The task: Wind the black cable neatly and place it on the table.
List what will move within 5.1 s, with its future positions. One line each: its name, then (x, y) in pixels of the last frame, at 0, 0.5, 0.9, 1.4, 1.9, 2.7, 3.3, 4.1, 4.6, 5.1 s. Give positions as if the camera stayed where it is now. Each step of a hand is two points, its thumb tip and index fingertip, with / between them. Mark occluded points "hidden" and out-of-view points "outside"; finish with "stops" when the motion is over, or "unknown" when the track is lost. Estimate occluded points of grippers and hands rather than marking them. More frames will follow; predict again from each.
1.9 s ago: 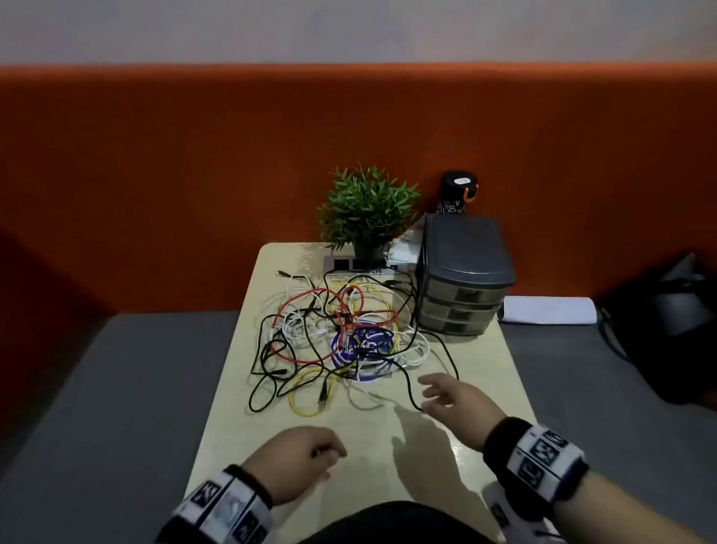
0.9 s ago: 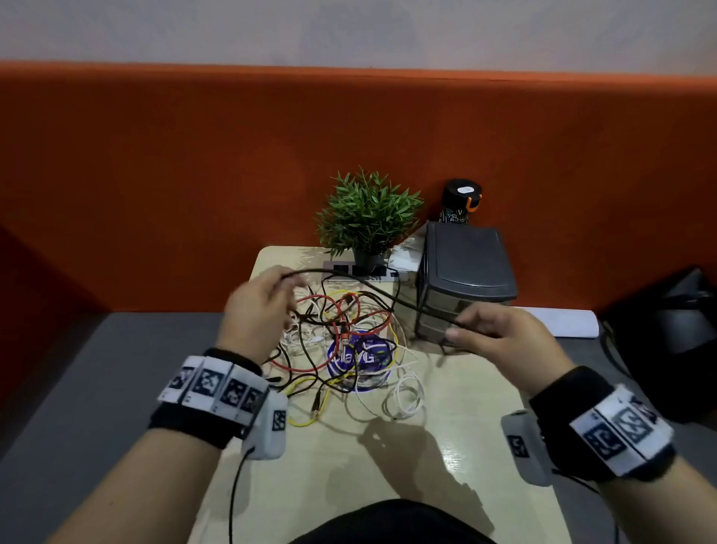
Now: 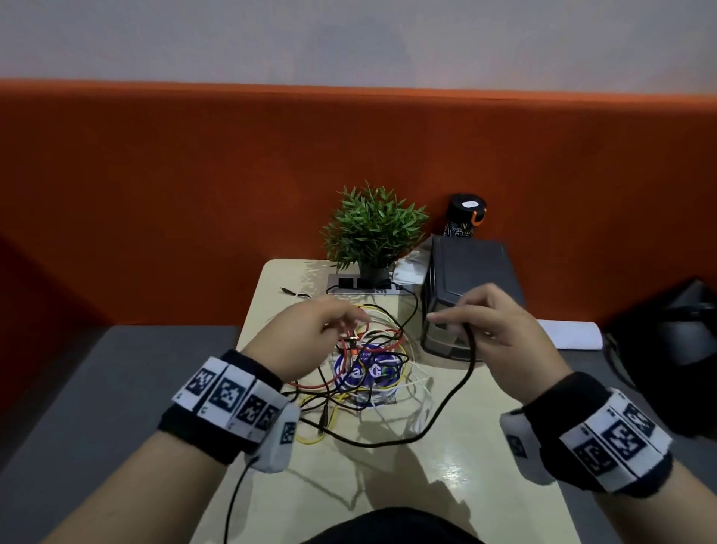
thick black cable: (431, 424) (441, 375) (426, 314) (399, 286) (362, 286) (335, 295) (328, 316) (379, 279) (343, 265) (399, 319)
left hand: (334, 322)/(374, 312) (380, 321)/(395, 338) (382, 321)/(380, 351) (370, 254)/(407, 266) (339, 241)/(354, 248) (304, 251)/(323, 252) (326, 294)/(337, 287) (369, 260)/(397, 255) (349, 250)/(363, 244) (392, 294)/(398, 323)
right hand: (453, 323)/(427, 320) (426, 340)/(402, 307) (449, 291)/(444, 302) (396, 319)/(378, 306) (354, 358)/(333, 350) (345, 403)/(324, 381) (369, 374)/(361, 375) (393, 299)/(373, 290) (353, 359)/(334, 359) (389, 327)/(395, 332)

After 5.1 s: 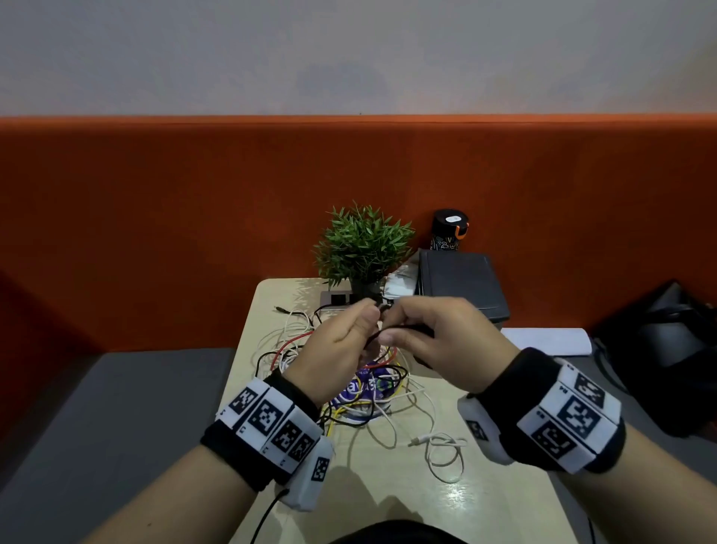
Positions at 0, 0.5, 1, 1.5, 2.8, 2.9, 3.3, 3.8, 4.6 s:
thick black cable: (387, 328) (377, 285) (357, 275) (348, 284) (308, 243) (318, 248) (326, 284) (317, 209) (349, 248)
left hand: (379, 304)/(386, 331) (376, 291)/(402, 296) (331, 250)/(361, 245) (363, 294)/(374, 270) (326, 249)/(337, 219) (335, 262)/(347, 235) (355, 286)/(327, 309) (293, 163)/(317, 197) (347, 229)/(348, 263)
right hand: (377, 335)/(383, 339) (396, 289)/(371, 271) (374, 313)/(354, 330) (346, 380)/(347, 388) (330, 326)/(299, 309) (339, 313)/(319, 301) (353, 285)/(348, 250) (348, 291)/(335, 295) (365, 241)/(360, 265)

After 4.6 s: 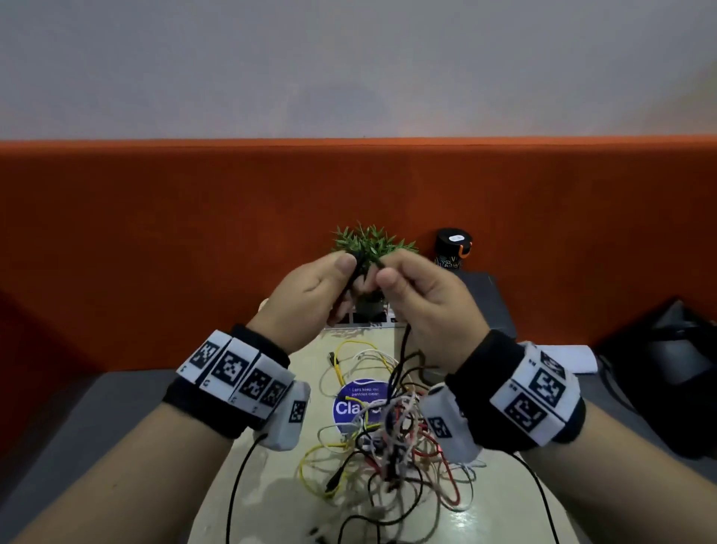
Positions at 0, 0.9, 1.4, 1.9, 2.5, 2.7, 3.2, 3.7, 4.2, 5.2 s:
thick black cable: (360, 275) (308, 223) (337, 279) (308, 246) (284, 197) (329, 235) (291, 209) (353, 250) (325, 223) (237, 155)
tangle of colored cables: (392, 443) (392, 443) (392, 443) (392, 443) (366, 393) (369, 409) (369, 409) (369, 409) (367, 415) (369, 417)
left hand: (359, 256)/(358, 289) (320, 217)/(339, 182) (356, 290)/(370, 287) (340, 246)/(331, 272) (320, 184)/(320, 220) (366, 235)/(356, 266) (324, 194)/(327, 225) (384, 252)/(374, 276) (361, 209)/(360, 244) (272, 138)/(279, 163)
right hand: (377, 269)/(371, 293) (334, 357)/(313, 354) (361, 326)/(350, 341) (361, 344)/(349, 321) (415, 325)/(408, 341) (411, 298)/(398, 301) (416, 311)/(412, 300) (377, 316)/(361, 271) (350, 362)/(361, 358) (424, 392)/(416, 388)

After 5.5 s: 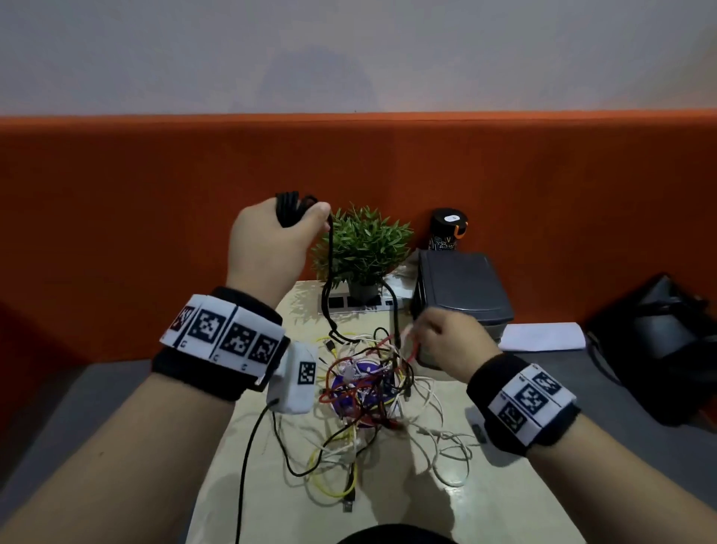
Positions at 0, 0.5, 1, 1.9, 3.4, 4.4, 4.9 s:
thick black cable: (294, 210) (289, 216) (344, 241) (206, 183) (223, 147) (324, 218) (359, 279)
left hand: (325, 197)/(326, 228) (322, 200)/(324, 232) (376, 249)/(360, 270) (248, 160)/(258, 188) (258, 114)/(270, 168) (347, 228)/(355, 189) (382, 269)/(375, 326)
right hand: (419, 325)/(416, 329) (363, 291)/(347, 313) (382, 302)/(344, 281) (454, 268)/(452, 257) (378, 352)/(386, 328) (339, 331)/(317, 336) (366, 290)/(379, 278)

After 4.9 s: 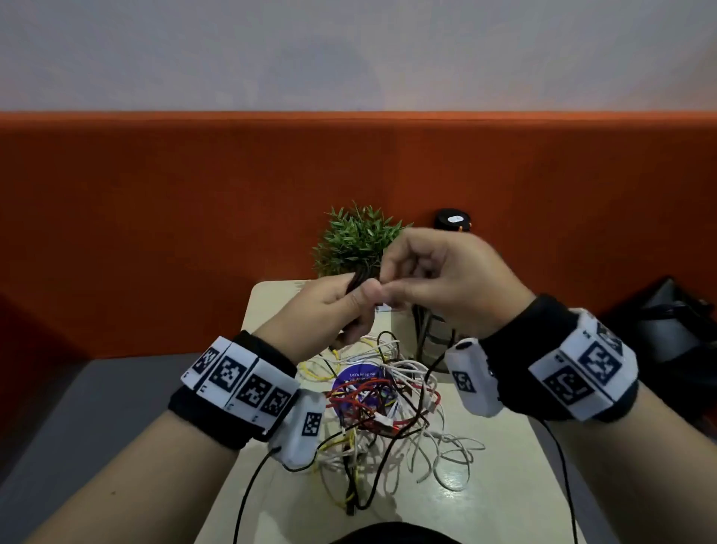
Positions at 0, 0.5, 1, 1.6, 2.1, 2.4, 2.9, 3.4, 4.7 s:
thick black cable: (362, 283) (325, 201) (343, 257) (353, 244) (310, 221) (334, 244) (372, 308) (392, 324) (391, 317)
left hand: (386, 272)/(378, 330) (317, 188)/(369, 182) (354, 236)/(367, 287) (343, 229)/(383, 250) (303, 206)/(338, 199) (359, 245)/(375, 230) (400, 318)/(385, 348) (420, 328)/(394, 353) (387, 303)/(382, 303)
right hand: (369, 293)/(382, 282) (363, 276)/(339, 269) (338, 328)/(341, 327) (383, 266)/(366, 252) (368, 314)/(338, 307) (357, 332)/(336, 321) (402, 297)/(397, 299) (394, 306)/(372, 269) (393, 304)/(374, 295)

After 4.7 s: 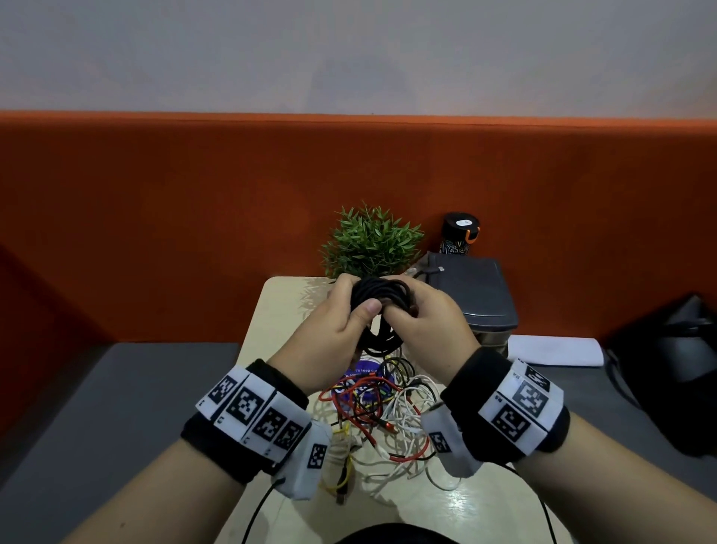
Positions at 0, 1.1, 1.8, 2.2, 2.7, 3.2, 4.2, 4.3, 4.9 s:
thick black cable: (381, 308) (385, 315) (369, 305) (373, 300) (378, 303) (363, 296) (366, 299) (368, 297) (377, 288)
left hand: (377, 295)/(374, 295) (381, 311)/(369, 285) (359, 289)/(355, 270) (364, 286)/(363, 281) (374, 294)/(365, 287) (351, 279)/(337, 275) (357, 279)/(350, 285) (361, 278)/(356, 284) (371, 274)/(375, 271)
right hand: (384, 296)/(366, 287) (381, 312)/(368, 303) (359, 316)/(361, 281) (377, 307)/(375, 263) (385, 325)/(370, 270) (378, 307)/(387, 332) (394, 308)/(382, 308) (390, 316)/(371, 305) (373, 287)/(367, 290)

